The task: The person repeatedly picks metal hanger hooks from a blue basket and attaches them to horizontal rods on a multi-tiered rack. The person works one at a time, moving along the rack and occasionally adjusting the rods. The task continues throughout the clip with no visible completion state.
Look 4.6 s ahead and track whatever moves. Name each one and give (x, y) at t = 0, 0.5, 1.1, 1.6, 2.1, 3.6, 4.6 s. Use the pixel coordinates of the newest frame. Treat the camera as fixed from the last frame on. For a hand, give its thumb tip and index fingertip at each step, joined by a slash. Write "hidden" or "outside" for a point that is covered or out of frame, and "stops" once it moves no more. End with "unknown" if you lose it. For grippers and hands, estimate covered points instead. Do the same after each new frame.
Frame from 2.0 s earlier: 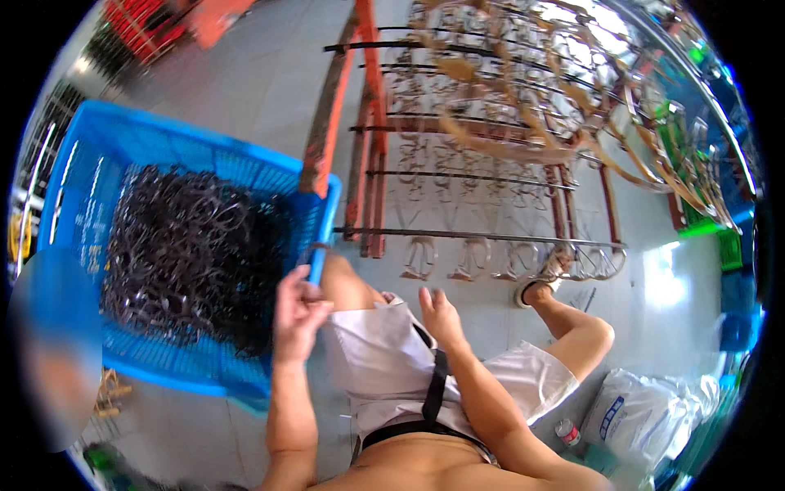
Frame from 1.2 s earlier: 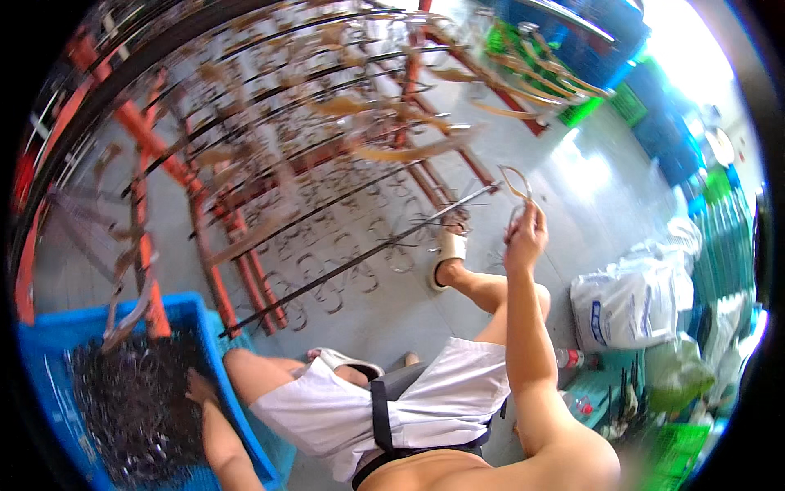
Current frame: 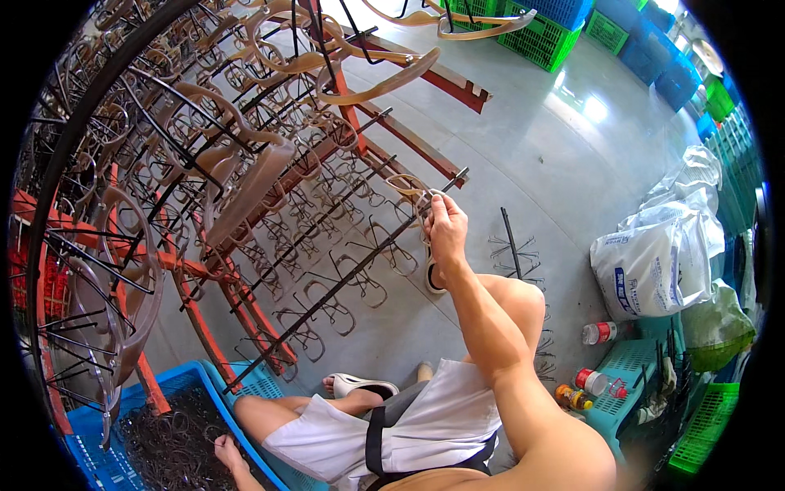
translucent brown eyeglass frame: (416, 198) (411, 206) (411, 208) (412, 200) (407, 211) stops
translucent brown eyeglass frame: hidden (215, 438) (222, 440) (231, 437) (249, 432) (367, 231) (363, 244)
left hand: (228, 436)/(227, 437) (226, 436)/(212, 438) (225, 439)/(215, 437) (237, 440)/(236, 438) (216, 449)/(217, 442) (327, 408)/(331, 390) (338, 412)/(333, 395)
right hand: (436, 196)/(425, 196) (418, 207)/(414, 202) (419, 205)/(414, 201) (427, 194)/(418, 194) (290, 383)/(283, 371) (391, 229)/(381, 228) (379, 242)/(377, 233)

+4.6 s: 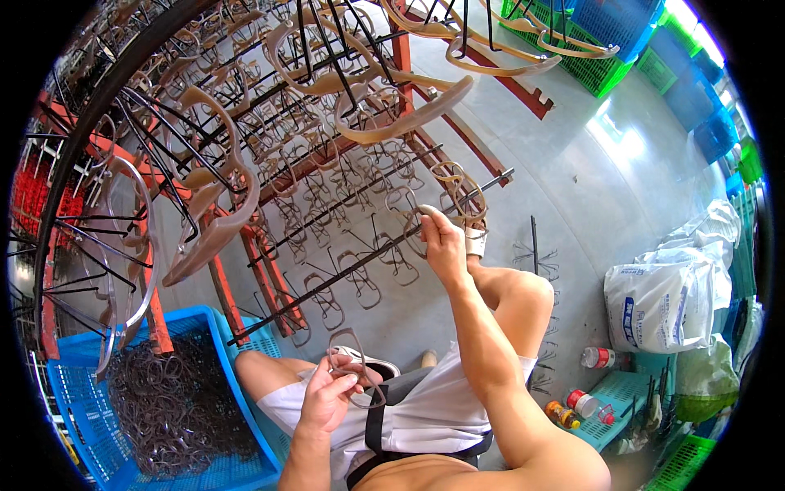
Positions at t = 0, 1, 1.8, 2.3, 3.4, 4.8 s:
translucent brown eyeglass frame: (356, 366) (389, 235) (374, 234) (364, 239) (369, 238) (383, 244)
left hand: (351, 378)/(350, 360) (215, 369)/(207, 367) (235, 423)/(235, 425) (243, 431)/(246, 433) (237, 423)/(232, 425) (235, 447)/(248, 444)
right hand: (424, 218)/(423, 211) (399, 240)/(396, 231) (391, 230)/(385, 227) (376, 239)/(376, 233) (382, 233)/(384, 227) (226, 401)/(227, 397)

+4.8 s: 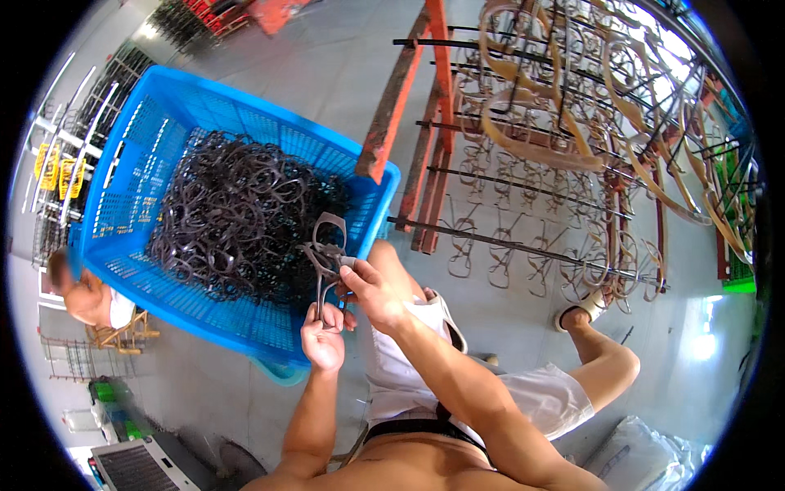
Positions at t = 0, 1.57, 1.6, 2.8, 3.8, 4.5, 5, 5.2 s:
translucent brown eyeglass frame: (328, 252) (462, 286) (470, 288) (543, 240) (552, 253) stops
translucent brown eyeglass frame: hidden hidden hidden (445, 289) (520, 243) (510, 241) (505, 238) (495, 235)
translucent brown eyeglass frame: (324, 301) (415, 256) (418, 253) (431, 302) (436, 282) (406, 281) stops
left hand: (312, 317)/(326, 323) (420, 288)/(428, 295) (426, 291)/(433, 297) (410, 298)/(427, 310) (439, 312)/(441, 290) (381, 291)/(393, 289) stops
right hand: (344, 267)/(340, 262) (447, 339)/(456, 312) (458, 334)/(466, 309) (547, 249)/(547, 240) (517, 271)/(523, 255) (519, 246)/(517, 235) (511, 242)/(512, 230) (498, 241)/(507, 230)

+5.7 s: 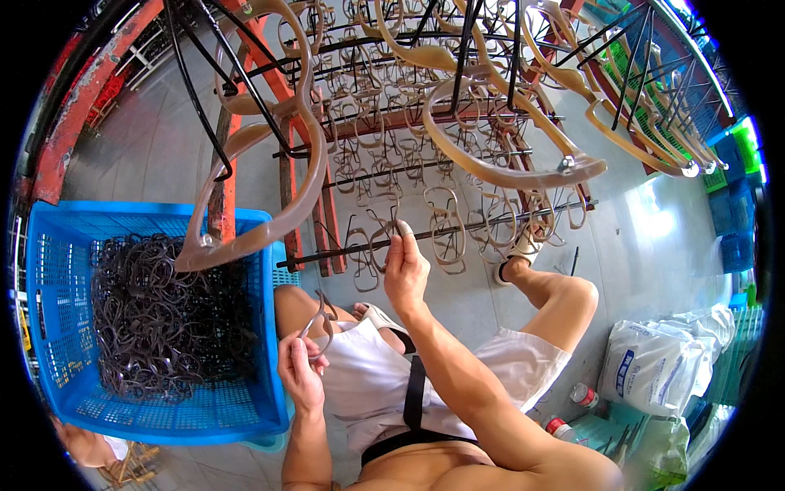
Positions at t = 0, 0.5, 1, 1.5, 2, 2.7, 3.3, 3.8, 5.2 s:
black rod with wire hooks: (438, 233) (438, 233) (438, 233) (438, 233) (438, 233) (438, 233) (438, 233) (438, 233) (453, 227)
translucent brown eyeglass frame: (385, 239) (386, 234) (391, 238) (391, 238) (391, 238) (391, 238) (391, 238) (391, 238) (414, 248)
translucent brown eyeglass frame: hidden hidden (329, 327) (355, 279) (355, 245) (355, 240) (353, 238) (353, 240) (390, 254)
translucent brown eyeglass frame: (319, 325) (326, 325) (318, 318) (302, 276) (321, 255) (323, 257) (323, 256) (330, 250) (332, 262)
left hand: (295, 342)/(307, 336) (302, 340)/(313, 335) (300, 348)/(314, 340) (279, 269)/(297, 266) (340, 259)/(332, 258) (334, 255)/(327, 257) (331, 255)/(319, 250) (316, 254)/(324, 254) (295, 263)/(289, 249)
right hand: (396, 239)/(399, 223) (395, 235)/(399, 221) (377, 294)/(398, 262) (356, 283)/(353, 281) (360, 248)/(369, 231) (358, 243)/(362, 227) (356, 241)/(358, 226) (341, 252)/(345, 234) (566, 210)/(563, 197)

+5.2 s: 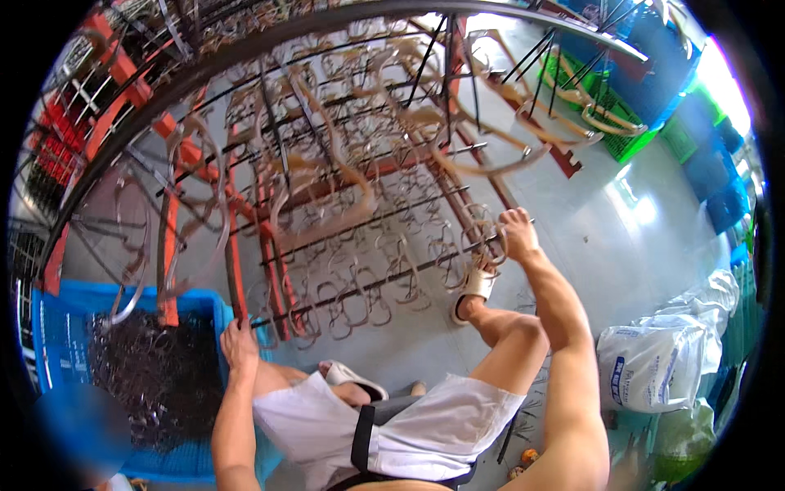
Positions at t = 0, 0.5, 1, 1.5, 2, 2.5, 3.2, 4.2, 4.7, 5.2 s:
black rod with wire hooks: (386, 280) (427, 301) (406, 298) (392, 291) (385, 288) stops
black rod with wire hooks: (521, 411) (521, 411) (521, 411) (521, 411) (521, 411) (521, 411) (524, 351) (575, 368) (621, 418) (481, 339)
translucent brown eyeglass frame: (487, 234) (534, 264) (472, 276) (458, 269) (465, 267) (465, 267) (465, 267) (465, 267) hidden hidden
translucent brown eyeglass frame: (446, 258) (489, 285) (448, 288) (453, 277) (475, 277) (475, 277) (475, 277) hidden hidden hidden
translucent brown eyeglass frame: (408, 269) (445, 297) (423, 294) (419, 291) (438, 288) (438, 288) (438, 288) hidden hidden hidden
translucent brown eyeglass frame: (370, 292) (415, 311) (395, 300) (403, 300) (417, 298) (417, 298) (417, 298) hidden hidden hidden
translucent brown eyeglass frame: (335, 308) (381, 319) (362, 309) (381, 311) (406, 308) (406, 308) (406, 308) hidden hidden hidden
translucent brown eyeglass frame: (304, 318) (343, 327) (340, 313) (418, 310) (482, 320) (482, 320) hidden hidden hidden hidden
translucent brown eyeglass frame: (275, 327) (315, 329) (297, 322) hidden hidden hidden hidden hidden hidden hidden
left hand: (250, 329)/(243, 317) (269, 349)/(264, 341) (240, 353)/(239, 358) (323, 370)/(317, 361) (390, 355)/(387, 343) (482, 265)/(483, 256) (482, 261)/(483, 245) (485, 272)/(485, 265) (568, 271)/(567, 286) (356, 284)/(364, 285)
right hand: (508, 236)/(502, 224) (545, 251)/(557, 257) (483, 269)/(490, 274) (466, 260)/(468, 257) (474, 256)/(473, 244) (504, 453)/(518, 454) (490, 454)/(493, 456) (524, 444)/(513, 453) outside (670, 386)/(675, 378)

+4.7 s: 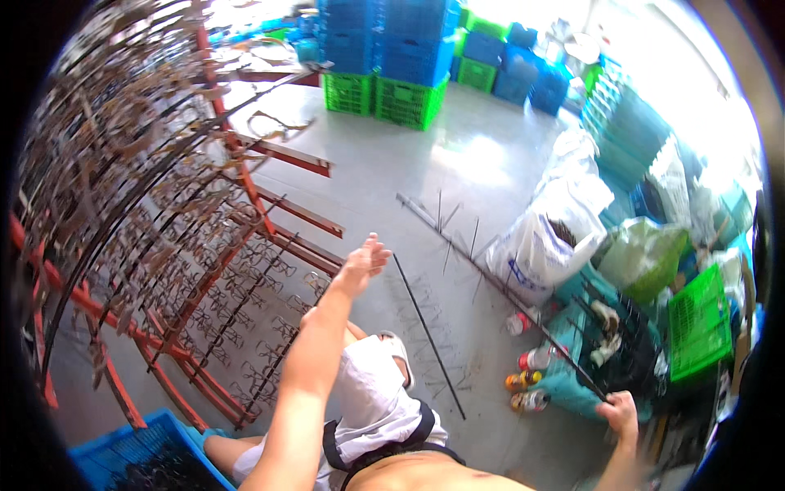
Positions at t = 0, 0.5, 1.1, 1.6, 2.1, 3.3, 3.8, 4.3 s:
black rod with wire hooks: (505, 292) (336, 310) (260, 341) (265, 349) (272, 336) stops
left hand: (364, 238)/(376, 249) (230, 346)/(235, 344) (212, 424)/(219, 423) outside outside outside outside outside
right hand: (596, 404)/(603, 408) (522, 237)/(520, 229) (317, 235)/(311, 229) (317, 245)/(315, 240) (331, 241)/(327, 229) (351, 229)/(347, 232) (338, 227)/(335, 228) (316, 244)/(310, 242)

